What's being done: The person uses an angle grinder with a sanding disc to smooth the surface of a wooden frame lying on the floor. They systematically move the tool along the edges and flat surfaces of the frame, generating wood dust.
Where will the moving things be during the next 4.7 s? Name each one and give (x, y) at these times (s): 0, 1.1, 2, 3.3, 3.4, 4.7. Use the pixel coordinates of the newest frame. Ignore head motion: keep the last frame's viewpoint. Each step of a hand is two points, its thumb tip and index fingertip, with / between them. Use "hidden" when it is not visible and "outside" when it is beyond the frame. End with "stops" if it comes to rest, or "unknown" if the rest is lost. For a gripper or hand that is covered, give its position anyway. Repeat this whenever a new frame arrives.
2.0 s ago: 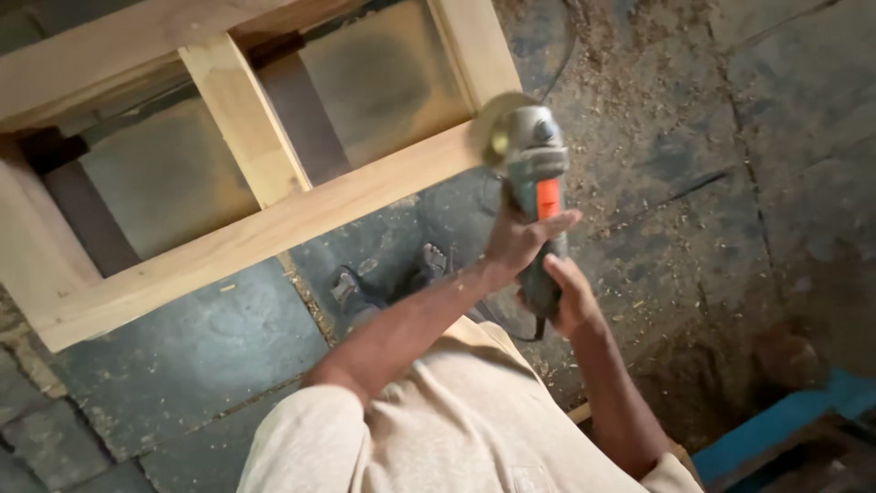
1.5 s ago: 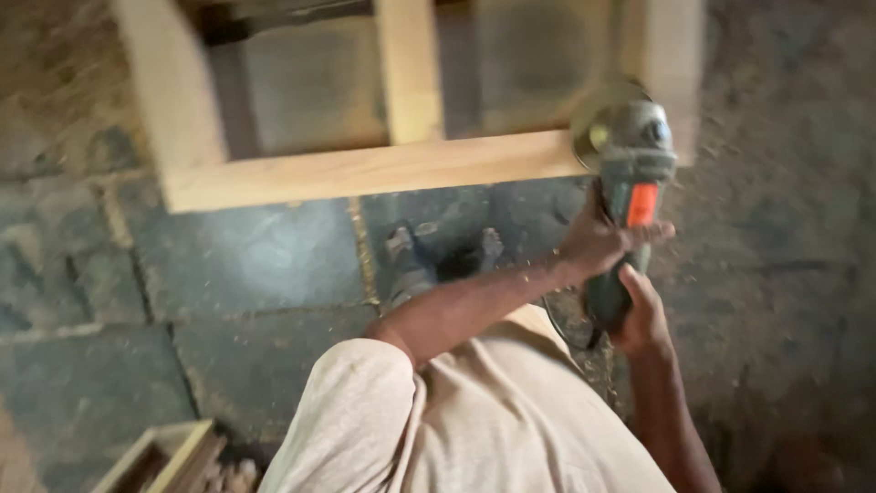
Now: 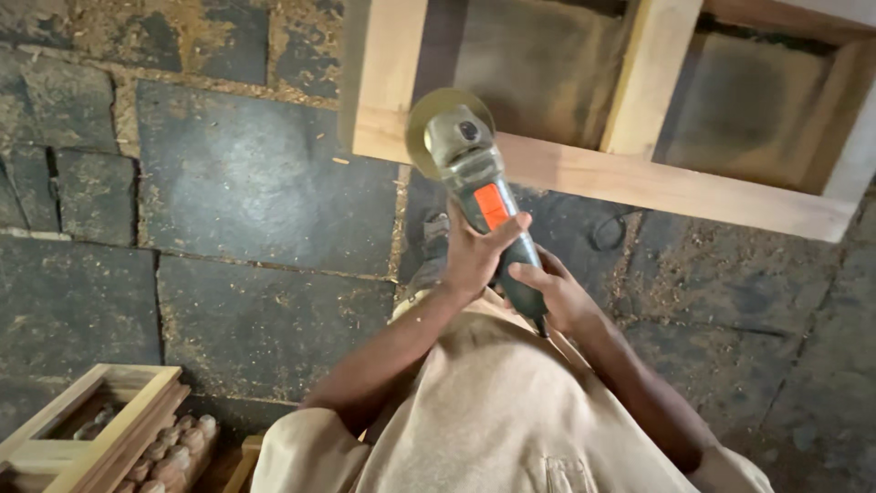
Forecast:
angle grinder with sanding disc: (485, 199) (722, 272) (677, 124) (629, 230) (661, 258) (659, 126)
left hand: (521, 220)/(482, 180) (781, 307)/(726, 236) (732, 151)/(691, 109) (683, 264)/(642, 213) (712, 295)/(681, 229) (704, 158)/(666, 112)
right hand: (514, 269)/(505, 247) (706, 336)/(673, 319) (663, 203)/(640, 202) (624, 302)/(603, 294) (640, 322)/(614, 314) (643, 205)/(615, 209)

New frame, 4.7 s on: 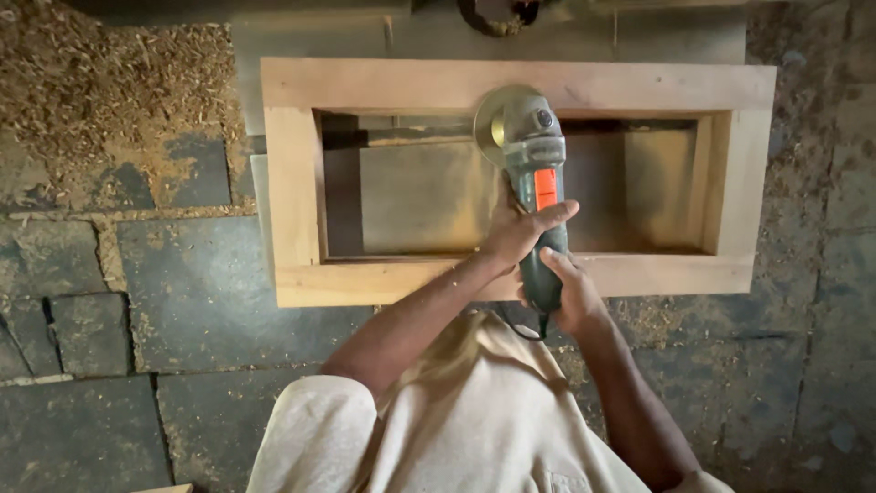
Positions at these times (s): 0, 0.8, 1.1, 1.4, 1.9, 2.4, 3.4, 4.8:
angle grinder with sanding disc: (537, 181) (529, 269) (567, 306) (570, 292) (540, 167) (560, 194) (552, 292) (531, 170)
left hand: (570, 205)/(538, 169) (559, 299)/(524, 250) (603, 339)/(565, 279) (606, 325)/(572, 266) (578, 186)/(542, 156) (595, 214)/(557, 172) (585, 324)/(552, 270) (566, 192)/(532, 158)
right hand: (548, 251)/(529, 258) (543, 335)/(529, 331) (573, 368)/(552, 363) (580, 357)/(553, 351) (562, 231)/(546, 232) (572, 259)/(548, 263) (565, 353)/(545, 351) (546, 238)/(527, 243)

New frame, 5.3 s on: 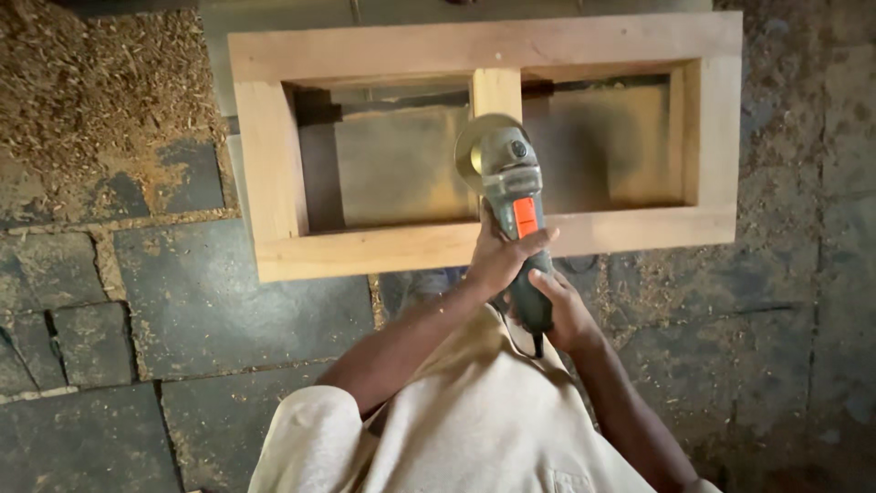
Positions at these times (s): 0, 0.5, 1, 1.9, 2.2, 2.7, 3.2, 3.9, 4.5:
angle grinder with sanding disc: (517, 211) (543, 274) (587, 276) (387, 296) (531, 287) (670, 269) (563, 258) (363, 275) (449, 279)
left hand: (551, 231)/(513, 191) (576, 302)/(534, 248) (622, 311)/(580, 254) (413, 308)/(381, 278) (573, 303)/(529, 266) (718, 293)/(665, 240) (595, 284)/(560, 240) (381, 295)/(359, 268) (473, 296)/(442, 268)
right hand: (537, 272)/(518, 272) (559, 335)/(541, 332) (598, 339)/(571, 334) (433, 345)/(433, 316) (564, 346)/(547, 320) (684, 330)/(651, 322) (587, 316)/(565, 320) (407, 325)/(411, 319) (484, 329)/(478, 322)

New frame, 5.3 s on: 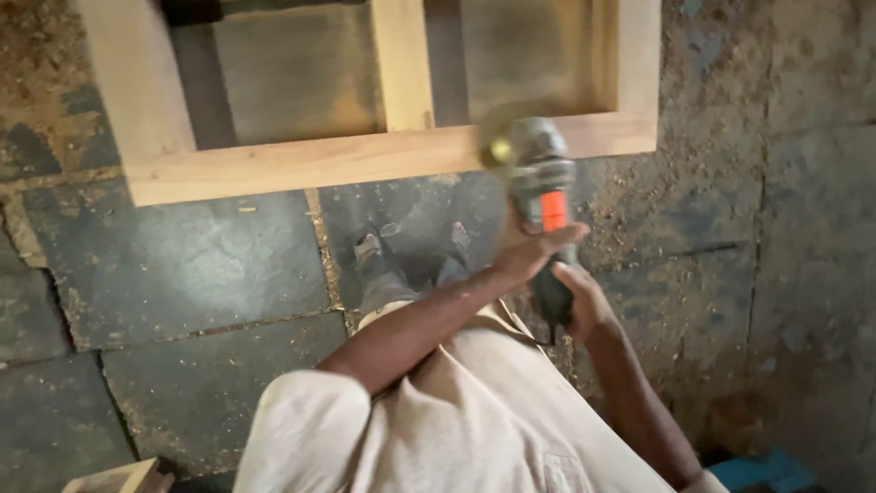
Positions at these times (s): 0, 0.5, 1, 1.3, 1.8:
angle grinder with sanding disc: (542, 205) (459, 198) (271, 222) (362, 231) (463, 230)
left hand: (580, 225)/(541, 181) (489, 225)/(439, 172) (287, 235)/(259, 207) (381, 246)/(348, 212) (498, 248)/(459, 208)
right hand: (560, 265)/(542, 260) (486, 259)/(465, 264) (332, 272)/(332, 261) (408, 284)/(401, 278) (496, 291)/(479, 283)

